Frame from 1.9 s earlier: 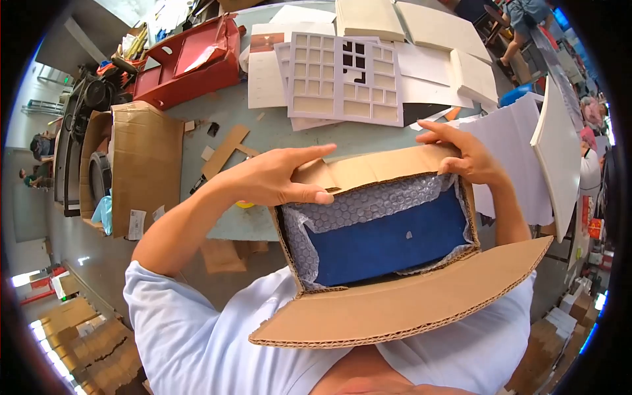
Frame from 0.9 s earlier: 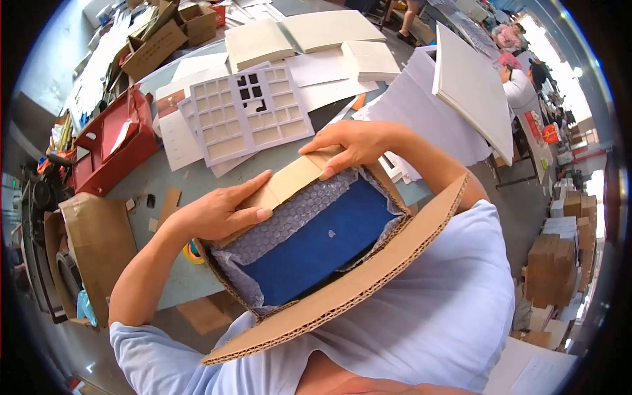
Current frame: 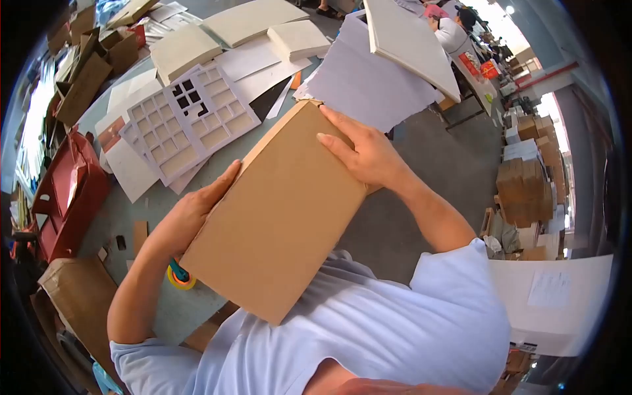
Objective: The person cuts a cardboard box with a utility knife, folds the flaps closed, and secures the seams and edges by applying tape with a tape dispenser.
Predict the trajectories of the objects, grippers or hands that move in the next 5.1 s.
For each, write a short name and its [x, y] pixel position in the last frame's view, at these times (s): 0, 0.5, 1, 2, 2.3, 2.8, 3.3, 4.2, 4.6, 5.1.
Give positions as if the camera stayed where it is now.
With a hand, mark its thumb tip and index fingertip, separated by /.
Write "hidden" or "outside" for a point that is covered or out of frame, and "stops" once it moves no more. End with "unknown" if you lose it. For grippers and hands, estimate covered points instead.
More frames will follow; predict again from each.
brown cardboard box: [276, 212] [282, 211] [277, 228] [266, 220] [258, 226] [251, 230] [256, 230] [256, 224] [232, 222] [209, 271]
left hand: [236, 200]/[235, 164] [242, 236]/[234, 198] [253, 253]/[226, 207] [273, 310]/[253, 273] [267, 310]/[247, 273] [242, 326]/[200, 247] [260, 316]/[223, 238] [265, 307]/[248, 284] [264, 308]/[250, 285] [150, 269]/[135, 267]
right hand: [322, 140]/[325, 109] [293, 125]/[296, 91] [252, 133]/[257, 103] [250, 122]/[267, 100] [245, 119]/[256, 100] [249, 116]/[260, 100] [250, 119]/[265, 100] [239, 122]/[259, 102] [251, 293]/[236, 231] [258, 294]/[283, 236]

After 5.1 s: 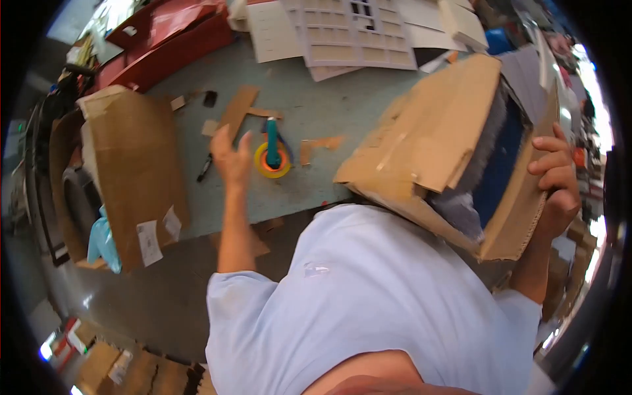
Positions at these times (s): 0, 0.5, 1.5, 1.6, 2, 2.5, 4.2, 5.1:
brown cardboard box: [454, 158] [533, 196] [517, 249] [517, 249] [494, 207] [499, 198] [483, 167] [483, 167]
cardboard strip: [237, 112] [233, 48] [513, 194] [509, 182] [540, 189] [505, 204] [477, 291] [498, 223]
left hand: [248, 135]/[228, 125] [216, 123]/[214, 108] [460, 116]/[481, 112] [433, 116]/[434, 101] [432, 177]/[431, 156] [431, 163]/[439, 139] [482, 282]/[486, 259] [524, 153]/[536, 142]
right hand: [547, 194]/[531, 168] [587, 235]/[570, 221] [527, 192]/[511, 131] [532, 181]/[520, 129] [530, 147]/[506, 108] [468, 175]/[459, 162] unknown

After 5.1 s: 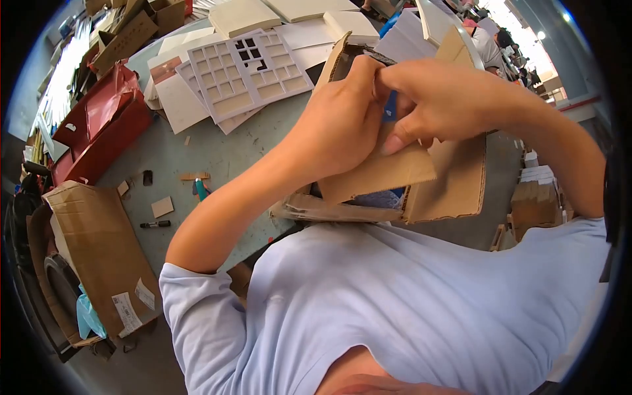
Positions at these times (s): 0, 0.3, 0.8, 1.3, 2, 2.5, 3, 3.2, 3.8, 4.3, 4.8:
brown cardboard box: [380, 148] [380, 148] [375, 133] [376, 144] [371, 141] [367, 128] [357, 127] [361, 121] [365, 134] [365, 137] [353, 141]
cardboard strip: [375, 173] [355, 160] [339, 151] [327, 166] [324, 174] hidden hidden hidden hidden hidden hidden
left hand: [371, 96]/[382, 79] [251, 107]/[252, 86] [257, 158]/[265, 153] [265, 156]/[274, 155] [331, 203]/[305, 141] [332, 206]/[323, 158] [354, 218]/[319, 129] [348, 201]/[324, 145] [340, 187]/[332, 153] [330, 181]/[338, 157] [332, 180]/[333, 158]
right hand: [384, 132]/[392, 111] [370, 133]/[380, 134] [346, 137]/[359, 140] [332, 150]/[345, 154] [357, 119]/[367, 98] [343, 180]/[323, 115] [322, 172]/[305, 120] [333, 155]/[315, 107] [357, 55]/[347, 60] [352, 67]/[340, 65] [338, 63]/[329, 66]

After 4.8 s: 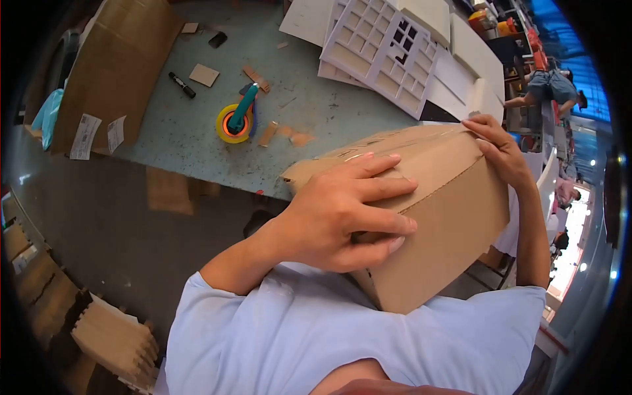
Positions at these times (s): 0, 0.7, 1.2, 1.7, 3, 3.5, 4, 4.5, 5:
brown cardboard box: [415, 202] [428, 205] [443, 189] [448, 169] [458, 234] [450, 223] [431, 185] [448, 198] [467, 231]
teal utility knife: [243, 107] [243, 107] [243, 107] [243, 107] [243, 107] [243, 107] [249, 101] [170, 82] [170, 82]
orange and blue tape dispenser with yellow tape: [237, 120] [237, 120] [237, 120] [237, 120] [237, 120] [237, 120] [237, 120] [248, 112] [260, 94]
left hand: [388, 239]/[413, 226] [392, 239]/[412, 228] [388, 246]/[409, 227] [389, 233]/[423, 198] [421, 244]/[434, 241] [406, 243]/[427, 229] [249, 115]/[242, 101] [249, 128]/[248, 99] [263, 96]/[270, 83]
right hand: [480, 142]/[469, 133] [475, 129]/[470, 130] [410, 265]/[443, 220] [410, 279]/[438, 223] [376, 286]/[420, 255] [378, 268]/[414, 247] [378, 272]/[413, 248] [378, 271]/[411, 250] [374, 275]/[407, 256]

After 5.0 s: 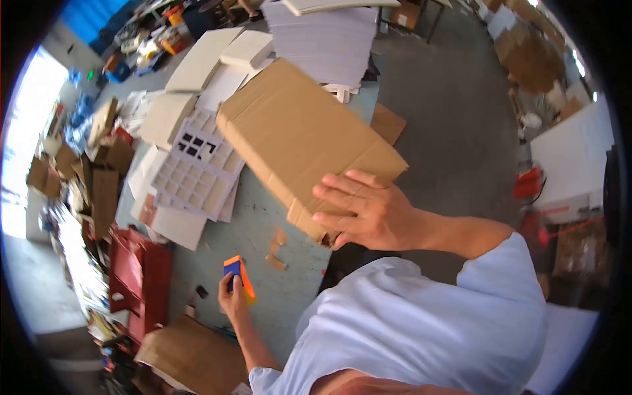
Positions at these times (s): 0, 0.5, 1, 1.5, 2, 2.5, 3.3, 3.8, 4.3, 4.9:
brown cardboard box: [306, 148] [345, 142] [322, 164] [351, 128] [270, 166] [234, 188] [232, 202] [242, 207] [275, 210] [317, 156]
orange and blue tape dispenser with yellow tape: [238, 279] [331, 33] [366, 108] [323, 81] [236, 225] [255, 211] [259, 227] [256, 260] stops
left hand: [239, 278]/[231, 271] outside [385, 100]/[372, 102] [342, 49]/[324, 59] [220, 238]/[223, 227] [242, 224]/[246, 212] [277, 226]/[276, 223] [275, 237]/[260, 223] [291, 221]/[293, 213] [315, 210]/[330, 211]
right hand: [339, 242]/[323, 216] [351, 228]/[332, 198] [350, 237]/[329, 215] [351, 220]/[331, 194] [336, 243]/[325, 212] [318, 220]/[314, 190] [321, 215]/[315, 191] [329, 216]/[320, 194] [322, 234]/[320, 204] [345, 211]/[343, 173]

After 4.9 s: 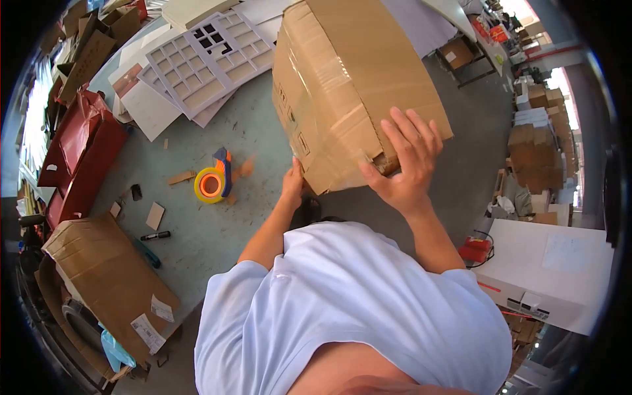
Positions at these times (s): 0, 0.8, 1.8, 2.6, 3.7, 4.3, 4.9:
brown cardboard box: [355, 99] [368, 83] [392, 132] [333, 111] [319, 119] [311, 123] [316, 126]
orange and blue tape dispenser with yellow tape: [213, 181] [213, 181] [213, 181] [213, 181] [213, 181] [213, 179] [218, 193]
left hand: [296, 158]/[307, 168] [294, 153]/[312, 159] [298, 142]/[295, 146] [323, 186]/[302, 148] [314, 181]/[320, 160] [220, 191]/[201, 177] [190, 210]/[193, 189]
right hand: [368, 159]/[390, 122] [422, 54]/[408, 50] [466, 158]/[448, 158] [407, 78]/[401, 79] [321, 56]/[333, 62] [320, 52]/[331, 60] [312, 129]/[299, 147]

